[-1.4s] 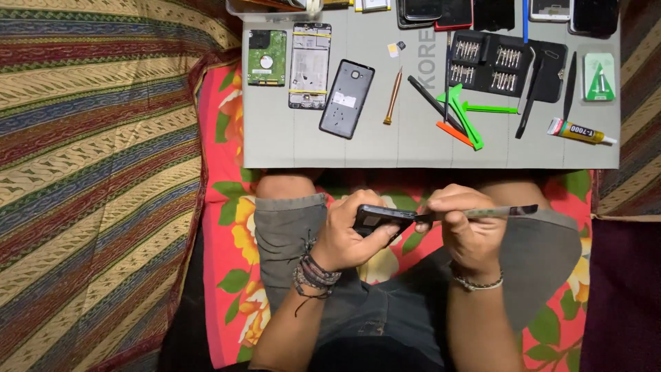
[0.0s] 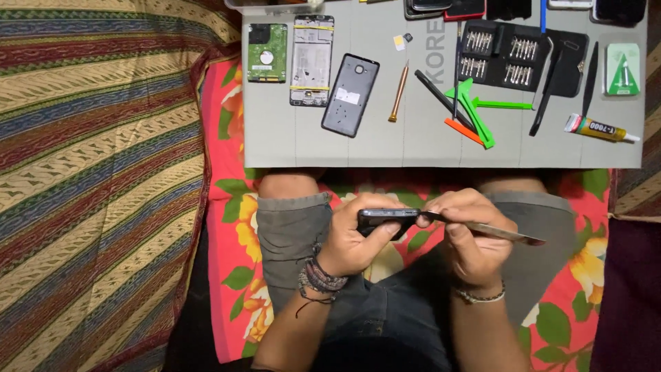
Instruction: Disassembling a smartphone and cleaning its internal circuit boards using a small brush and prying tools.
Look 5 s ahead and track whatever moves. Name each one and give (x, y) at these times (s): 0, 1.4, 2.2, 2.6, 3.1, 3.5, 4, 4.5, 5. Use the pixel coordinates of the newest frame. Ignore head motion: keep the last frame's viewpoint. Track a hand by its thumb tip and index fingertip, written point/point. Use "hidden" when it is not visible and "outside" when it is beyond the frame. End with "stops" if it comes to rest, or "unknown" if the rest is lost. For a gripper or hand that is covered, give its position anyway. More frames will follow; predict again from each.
black smartphone body with green circuit board: (387, 217) (390, 218) (390, 215) (405, 232) (403, 231) (399, 201) (392, 202) (366, 188) (373, 195)
black phone midframe with camera lens: (386, 221) (390, 220) (390, 217) (405, 234) (403, 233) (398, 202) (392, 202) (368, 188) (375, 194)
flat metal pry tool with white label: (483, 228) (470, 238) (461, 233) (497, 215) (521, 238) (477, 221) (467, 203) (435, 221) (441, 235)
left hand: (402, 227)/(402, 210) (388, 221)/(400, 214) (384, 225)/(399, 210) (394, 241)/(413, 228) (410, 239)/(415, 226) (402, 204)/(405, 155) (381, 182)/(370, 138) (345, 173)/(330, 138) (367, 193)/(333, 142)
right hand: (452, 226)/(444, 216) (428, 222)/(419, 221) (417, 224)/(415, 218) (445, 234)/(431, 230) (462, 239)/(457, 227) (441, 208)/(438, 198) (439, 196)/(436, 182) (401, 220)/(407, 199) (404, 224)/(410, 208)

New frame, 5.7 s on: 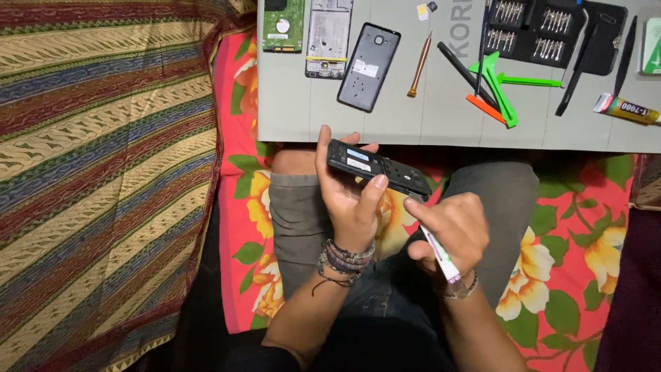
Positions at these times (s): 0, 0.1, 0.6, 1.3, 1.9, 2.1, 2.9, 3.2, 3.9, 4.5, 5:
black smartphone body with green circuit board: (378, 172) (378, 172) (385, 175) (376, 175) (392, 173) (399, 179) (434, 158) (409, 163) (382, 156) (380, 174) (394, 169)
black phone midframe with camera lens: (381, 168) (381, 169) (388, 172) (379, 172) (395, 169) (402, 176) (435, 155) (410, 160) (386, 155) (392, 175) (439, 164)
flat metal pry tool with white label: (438, 248) (433, 244) (437, 230) (433, 222) (434, 210) (434, 213) (457, 197) (440, 199) (423, 214) (414, 197) (448, 215)
left hand: (385, 175)/(322, 130) (385, 177)/(320, 134) (402, 189)/(333, 157) (393, 200)/(333, 186) (410, 197)/(358, 195) (413, 206)/(362, 193) (358, 198)/(375, 148) (379, 153)/(400, 131) (353, 137)/(396, 117) (368, 164)/(380, 131) (373, 155)/(384, 124)
right hand: (403, 262)/(405, 201) (397, 252)/(402, 197) (411, 221)/(424, 209) (429, 222)/(426, 195) (430, 214)/(431, 194) (431, 214)/(429, 193) (455, 196)/(456, 186) (435, 198)/(438, 192) (426, 208)/(419, 206) (422, 199)/(413, 194) (454, 188)/(439, 190)

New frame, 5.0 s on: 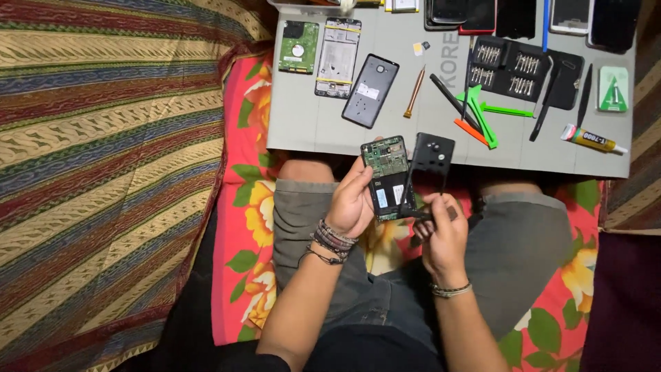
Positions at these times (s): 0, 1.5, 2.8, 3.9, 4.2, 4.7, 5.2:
black smartphone body with green circuit board: (388, 179) (390, 143) (386, 147) (393, 144) (391, 145) (384, 137) (334, 95)
black phone midframe with camera lens: (427, 177) (426, 163) (424, 162) (463, 154) (437, 156) (427, 123) (427, 118)
flat metal pry tool with white label: (436, 222) (434, 207) (423, 197) (453, 197) (453, 193) (449, 162) (444, 152)
left hand: (370, 166)/(380, 140) (380, 145)/(384, 114) (377, 147)/(378, 113) (389, 141)/(387, 104) (385, 143)/(385, 106) (364, 119)/(368, 98) (292, 74)/(327, 51)
right hand: (441, 197)/(428, 200) (446, 182)/(431, 182) (431, 184)/(423, 182) (454, 178)/(445, 175) (448, 179)/(443, 168) (435, 161)/(453, 129) (430, 151)/(433, 133)

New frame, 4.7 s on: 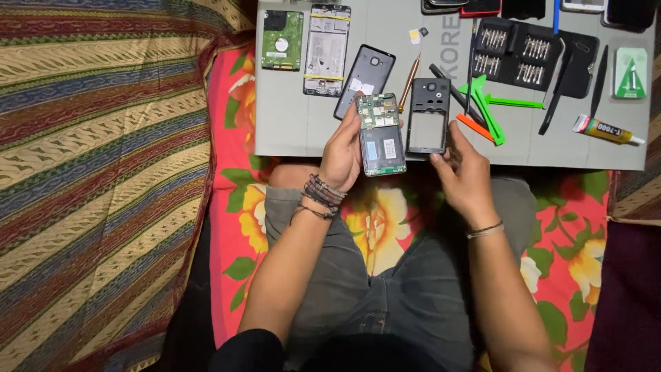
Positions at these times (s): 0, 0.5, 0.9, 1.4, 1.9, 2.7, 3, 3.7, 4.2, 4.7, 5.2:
black smartphone body with green circuit board: (381, 134) (325, 89) (325, 95) stops
flat metal pry tool with white label: (450, 159) (446, 152) hidden hidden hidden hidden hidden hidden hidden outside (395, 72)
gold phone battery: hidden hidden outside outside outside outside outside outside outside outside (359, 57)
left hand: (359, 116)/(363, 90) (278, 66)/(317, 40) (286, 71)/(323, 49) (298, 72)/(325, 51) (296, 71)/(325, 51) (298, 71)/(326, 50) (300, 71)/(326, 49) (299, 72)/(327, 52) (298, 70)/(326, 49) (297, 72)/(325, 52) (295, 69)/(327, 56)
right hand: (435, 158)/(455, 124) (431, 150)/(435, 130) (412, 46)/(419, 30) outside outside outside outside outside outside outside (361, 67)/(373, 49)

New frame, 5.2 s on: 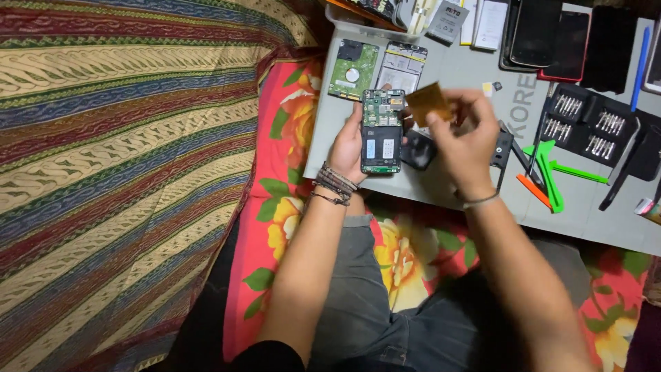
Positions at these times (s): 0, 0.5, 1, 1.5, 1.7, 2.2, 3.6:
flat metal pry tool with white label: (461, 124) (390, 174) (423, 155) (396, 160) (404, 160) hidden (494, 112)
gold phone battery: (430, 104) (382, 147) (382, 143) (379, 143) (382, 134) (457, 67) (450, 64)
grey Mito phone battery: (447, 23) (447, 23) (447, 23) (447, 23) (447, 23) (447, 23) (469, 74)
left hand: (355, 99)/(389, 92) (352, 97)/(395, 95) (349, 97)/(391, 96) (351, 101)/(395, 103) (356, 101)/(397, 103) (358, 97)/(399, 95) (358, 99)/(398, 94)
right hand: (425, 112)/(442, 97) (379, 158)/(376, 148) (411, 150)/(410, 132) (382, 157)/(377, 135) (391, 141)/(388, 126) (458, 73)/(465, 69) (489, 85)/(486, 94)

